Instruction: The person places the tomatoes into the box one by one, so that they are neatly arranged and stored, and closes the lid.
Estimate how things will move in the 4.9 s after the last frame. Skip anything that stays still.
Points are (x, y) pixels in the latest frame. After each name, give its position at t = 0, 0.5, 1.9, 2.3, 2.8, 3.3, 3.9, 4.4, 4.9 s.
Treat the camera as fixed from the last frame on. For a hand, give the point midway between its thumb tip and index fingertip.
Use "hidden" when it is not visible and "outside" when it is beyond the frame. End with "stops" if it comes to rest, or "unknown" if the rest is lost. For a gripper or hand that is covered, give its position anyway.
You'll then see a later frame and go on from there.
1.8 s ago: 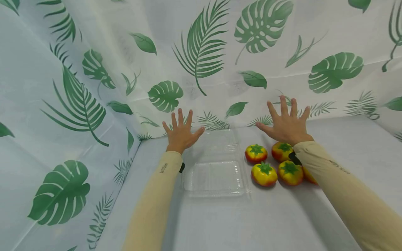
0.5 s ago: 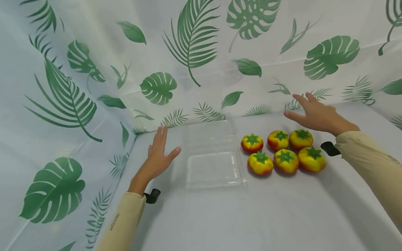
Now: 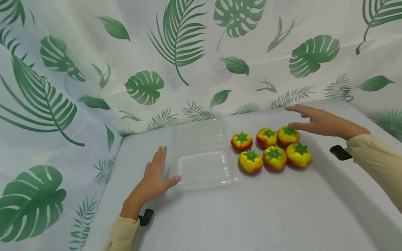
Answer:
red and yellow tomato: (288, 136) (288, 136) (287, 122) (259, 120) (209, 134) (186, 151) (183, 156) stops
left hand: (179, 160) (185, 167) stops
right hand: (292, 119) (292, 135) (293, 121) (264, 118) (214, 133) (192, 151) (187, 152) (187, 151) (192, 150)

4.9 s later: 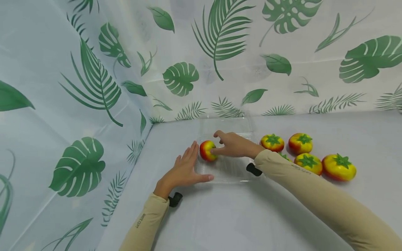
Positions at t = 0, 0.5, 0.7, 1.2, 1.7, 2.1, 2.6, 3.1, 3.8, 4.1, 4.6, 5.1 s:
red and yellow tomato: (339, 167) (339, 167) (339, 167) (339, 167) (339, 167) (339, 167) (341, 167) (346, 161) (316, 143) (290, 145) (251, 151) (225, 158)
right hand: (219, 145) (232, 137) (244, 134) (282, 134) (318, 146) (338, 158) (342, 164) (351, 158) (319, 141) (295, 143) (257, 150) (230, 158)

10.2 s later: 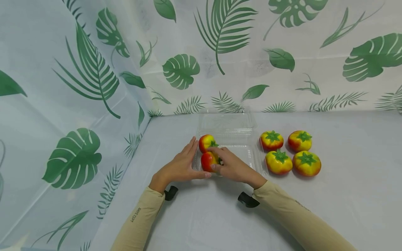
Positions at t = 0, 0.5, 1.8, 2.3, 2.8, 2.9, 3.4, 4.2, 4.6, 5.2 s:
red and yellow tomato: (300, 141) (300, 141) (300, 141) (300, 141) (300, 141) (300, 141) (300, 141) (300, 140) (301, 139) (304, 130)
right hand: (216, 158) (215, 159) (221, 149) (258, 123) (304, 113) (305, 116) (309, 134) (305, 141) (306, 140) (309, 130)

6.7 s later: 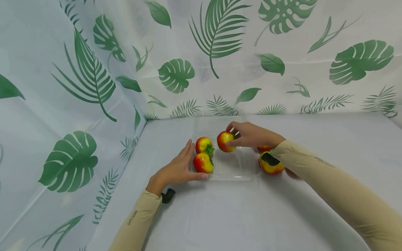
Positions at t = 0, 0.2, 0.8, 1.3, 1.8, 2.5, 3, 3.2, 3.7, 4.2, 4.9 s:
red and yellow tomato: (291, 172) (291, 172) (291, 172) (291, 172) (291, 172) (291, 172) (291, 172) (291, 172) (291, 172) (291, 172) (311, 166)
right hand: (233, 140) (230, 142) (228, 145) (229, 143) (230, 142) (237, 137) (251, 135) (260, 135) (285, 144) (300, 148) (303, 160)

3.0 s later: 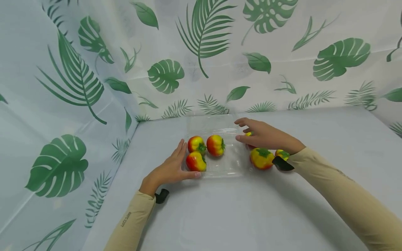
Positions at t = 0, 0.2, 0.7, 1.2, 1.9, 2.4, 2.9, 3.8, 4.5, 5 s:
red and yellow tomato: (285, 159) (285, 159) (285, 159) (285, 159) (295, 159) (295, 158) (296, 155) (272, 142) (242, 145) (224, 152)
right hand: (241, 132) (249, 132) (273, 139) (288, 143) (291, 154) (293, 155) (295, 151) (273, 137) (245, 140) (230, 147)

